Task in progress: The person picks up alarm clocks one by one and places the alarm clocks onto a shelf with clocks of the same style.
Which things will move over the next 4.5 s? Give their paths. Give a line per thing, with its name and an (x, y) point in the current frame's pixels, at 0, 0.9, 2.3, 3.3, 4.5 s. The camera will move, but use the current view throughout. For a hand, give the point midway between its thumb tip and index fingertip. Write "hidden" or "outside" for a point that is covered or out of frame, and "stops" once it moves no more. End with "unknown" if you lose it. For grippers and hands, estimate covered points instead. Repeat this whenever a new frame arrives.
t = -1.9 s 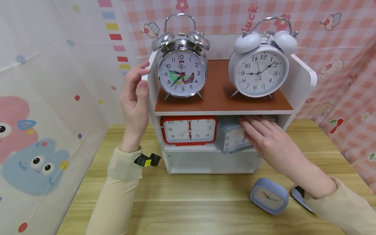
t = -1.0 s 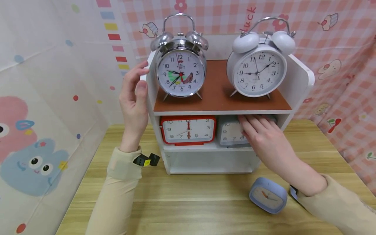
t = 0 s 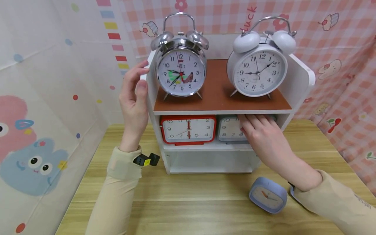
right hand: (237, 120) (233, 126) (257, 170) (261, 180) (260, 183)

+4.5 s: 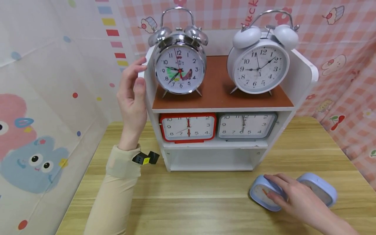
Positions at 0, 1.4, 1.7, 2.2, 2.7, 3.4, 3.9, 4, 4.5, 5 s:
small blue square alarm clock: (269, 193) (230, 175) (222, 171) (208, 165) (197, 163) (191, 162) (189, 160) (189, 160) (186, 159) (186, 158)
right hand: (261, 181) (224, 170) (217, 168) (205, 164) (194, 162) (186, 161) (184, 160) stops

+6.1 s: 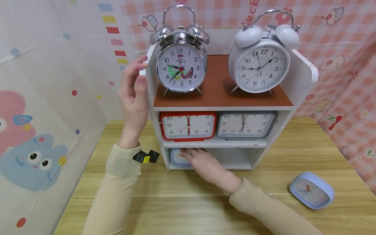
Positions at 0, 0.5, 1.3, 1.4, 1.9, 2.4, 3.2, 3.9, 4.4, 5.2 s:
right hand: (184, 151) (185, 151) (183, 167) (185, 168) (193, 172) (215, 170) (253, 169) (281, 170) (292, 171) (301, 177)

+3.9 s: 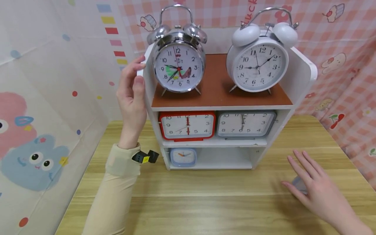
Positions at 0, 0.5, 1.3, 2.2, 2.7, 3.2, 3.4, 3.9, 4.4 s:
small blue square alarm clock: (311, 189) (311, 189) (311, 189) (299, 187) (289, 185) (274, 181) (269, 180) (251, 171) (241, 165)
right hand: (281, 169) (292, 170) (302, 176) (290, 177) (278, 176) (269, 175) (263, 174) (248, 168) (237, 163)

